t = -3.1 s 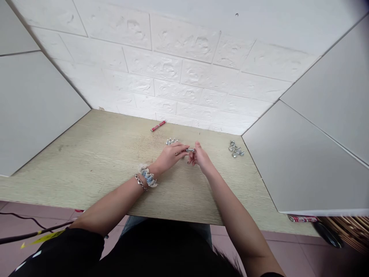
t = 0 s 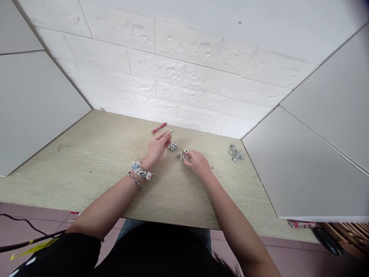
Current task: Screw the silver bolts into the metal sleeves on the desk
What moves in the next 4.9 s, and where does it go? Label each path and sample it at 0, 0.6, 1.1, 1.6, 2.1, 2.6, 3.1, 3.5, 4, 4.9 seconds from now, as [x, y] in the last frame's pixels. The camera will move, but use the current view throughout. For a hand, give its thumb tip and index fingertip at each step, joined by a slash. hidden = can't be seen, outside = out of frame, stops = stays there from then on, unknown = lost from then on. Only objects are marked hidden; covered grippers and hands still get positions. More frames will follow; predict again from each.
silver bolt: [171, 132] [172, 133] [184, 146] [186, 153] [186, 152] [181, 143] [173, 136] [172, 135] [168, 134] hidden
metal sleeve: [189, 157] [188, 157] [192, 154] [189, 156] [189, 155] [194, 150] [189, 150] [189, 150] [192, 150] hidden
left hand: [171, 134]/[171, 134] [172, 134]/[172, 134] [184, 148]/[187, 148] [186, 154]/[189, 156] [186, 152]/[188, 154] [179, 142]/[180, 143] [173, 138]/[175, 135] [172, 138]/[174, 134] [170, 136]/[171, 132] [162, 133]/[165, 132]
right hand: [186, 159]/[185, 158] [185, 159]/[185, 158] [185, 154]/[188, 143] [184, 156]/[183, 151] [184, 156]/[184, 152] [189, 151]/[191, 146] [185, 152]/[186, 150] [184, 152]/[186, 150] [185, 148]/[187, 148] [193, 146]/[190, 146]

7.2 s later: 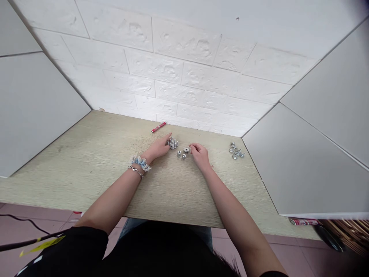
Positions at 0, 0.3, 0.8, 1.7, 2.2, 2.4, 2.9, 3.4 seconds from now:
left hand: [167, 147]/[171, 133] [168, 146]/[170, 131] [168, 145]/[170, 131] [168, 145]/[171, 132] [168, 145]/[170, 132] [168, 144]/[171, 132] [169, 143]/[171, 132] [174, 139]/[171, 132]
right hand: [192, 146]/[189, 147] [192, 147]/[188, 147] [191, 147]/[188, 148] [191, 148]/[187, 148] [191, 150]/[186, 148] [188, 151]/[182, 147] [180, 149]/[178, 148] [177, 149]/[177, 147]

